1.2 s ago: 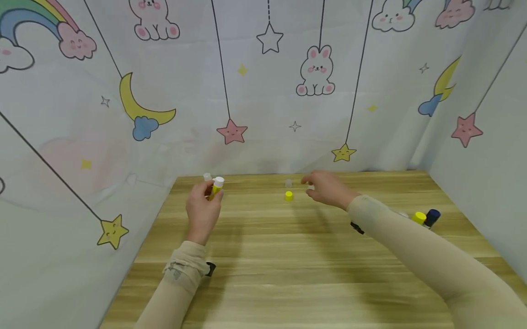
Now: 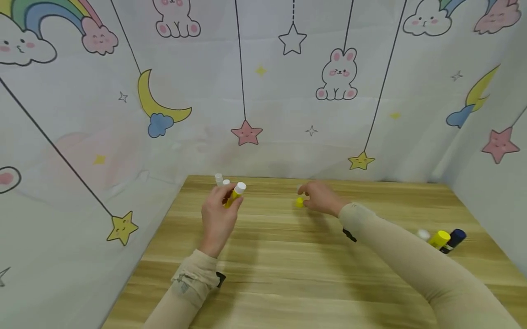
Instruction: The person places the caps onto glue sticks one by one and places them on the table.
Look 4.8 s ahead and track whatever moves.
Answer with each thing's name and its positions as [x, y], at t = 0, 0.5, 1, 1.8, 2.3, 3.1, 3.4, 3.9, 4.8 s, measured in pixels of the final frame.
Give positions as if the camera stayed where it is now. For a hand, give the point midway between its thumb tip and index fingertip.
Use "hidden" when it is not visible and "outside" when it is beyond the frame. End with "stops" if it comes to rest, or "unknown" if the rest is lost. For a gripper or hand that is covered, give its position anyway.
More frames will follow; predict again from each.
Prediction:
yellow glue stick: [236, 195] [234, 196] [237, 196] [247, 194] [257, 194] [274, 196] [277, 199] [283, 203] [290, 209]
yellow cap: [300, 202] [299, 201] [301, 203] [313, 195] [321, 193] [322, 195] [321, 197] [313, 199] [305, 203]
left hand: [237, 192] [236, 193] [239, 193] [249, 192] [259, 191] [276, 194] [279, 197] [284, 202] [289, 209]
right hand: [296, 197] [292, 199] [295, 201] [306, 196] [315, 193] [316, 195] [315, 196] [308, 197] [299, 201]

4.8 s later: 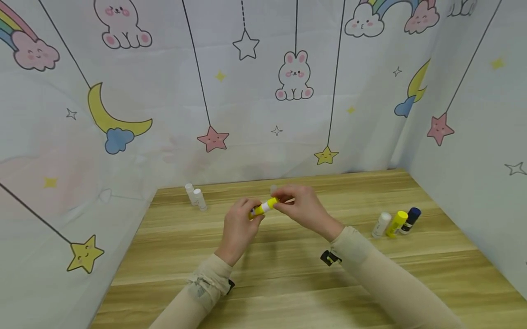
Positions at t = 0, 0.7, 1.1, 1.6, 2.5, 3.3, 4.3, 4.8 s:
yellow glue stick: [260, 209] [260, 212] [260, 213] [262, 214] [263, 215] [266, 215] [298, 221] [318, 221]
yellow cap: [273, 202] [271, 205] [270, 207] [270, 209] [269, 211] [272, 209] [306, 211] [324, 211]
left hand: [259, 210] [260, 212] [260, 212] [262, 214] [262, 216] [264, 215] [241, 196] [209, 183]
right hand: [267, 200] [266, 204] [266, 205] [266, 207] [265, 209] [268, 207] [298, 211] [316, 211]

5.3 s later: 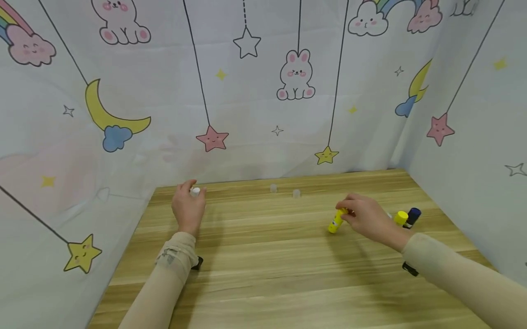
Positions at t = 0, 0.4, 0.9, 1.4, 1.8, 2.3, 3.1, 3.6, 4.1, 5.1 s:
yellow glue stick: [336, 222] [347, 225] [358, 226] [363, 228] [365, 229] [375, 227] stops
yellow cap: [341, 212] [351, 214] [361, 215] [365, 216] stops
white glue stick: [197, 193] [197, 193] [198, 196] [199, 196] [199, 195] [201, 194] [208, 191] [210, 193] [219, 192] [231, 193]
left hand: [199, 184] [198, 186] [196, 190] [197, 196] [199, 197] [200, 195] [207, 190] [210, 191] [218, 191] [228, 192]
right hand: [333, 212] [342, 214] [352, 215] [356, 217] [355, 217] [353, 207] [326, 192] [304, 186] [296, 184] [292, 184]

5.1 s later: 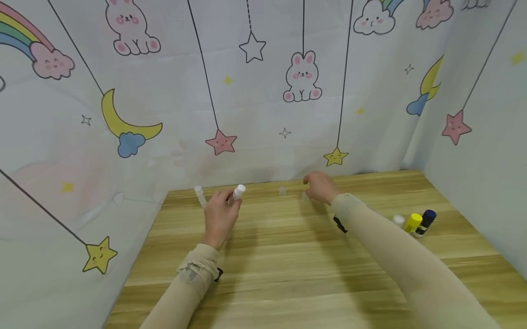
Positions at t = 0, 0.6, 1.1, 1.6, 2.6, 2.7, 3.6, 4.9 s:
white glue stick: [236, 195] [241, 196] [243, 196] [243, 197] [246, 196] [247, 197] [252, 199] [262, 205]
clear cap: [306, 195] [303, 193] [303, 193] [299, 193] [299, 189] [299, 189] [295, 189] [283, 195]
left hand: [236, 194] [239, 196] [241, 197] [241, 197] [244, 197] [245, 197] [250, 201] [259, 206]
right hand: [300, 186] [298, 190] [298, 189] [294, 190] [292, 187] [291, 187] [288, 187] [276, 193]

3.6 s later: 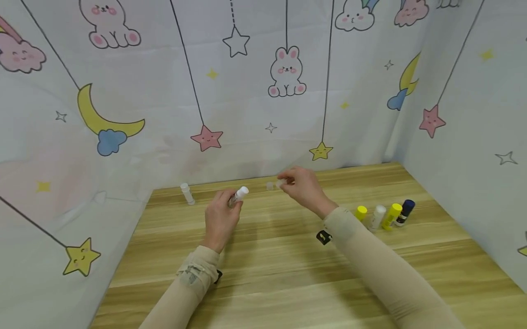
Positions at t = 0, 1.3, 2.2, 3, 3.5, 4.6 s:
white glue stick: [239, 196] [249, 201] [253, 202] stops
clear cap: [281, 184] [269, 190] [265, 195] [263, 198] stops
left hand: [236, 197] [246, 202] [250, 204] stops
right hand: [274, 183] [263, 189] [259, 193] [258, 195] stops

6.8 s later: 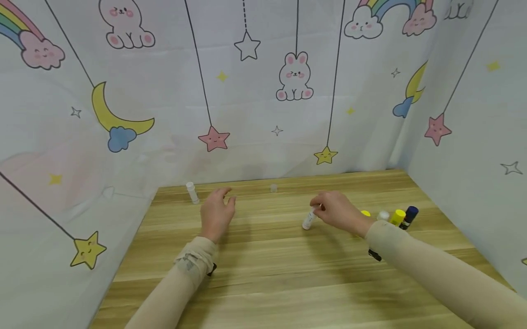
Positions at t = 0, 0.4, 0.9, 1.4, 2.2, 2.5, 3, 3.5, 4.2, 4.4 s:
white glue stick: [310, 218] [320, 221] [333, 223] [344, 226] stops
clear cap: [315, 209] [324, 211] hidden hidden hidden hidden hidden [347, 217] hidden hidden
white glue stick: [193, 193] [193, 193] [193, 193] [193, 193] [192, 190] [192, 189] [193, 187] [196, 180] [210, 180] [216, 181]
left hand: [231, 192] [218, 188] [201, 186] [188, 180] [191, 189] [192, 190] [194, 187] [197, 179] [209, 180] [214, 181]
right hand: [306, 208] [316, 209] [326, 212] [337, 215] [337, 215] [334, 215] [322, 199] [296, 187] [280, 181] [275, 182]

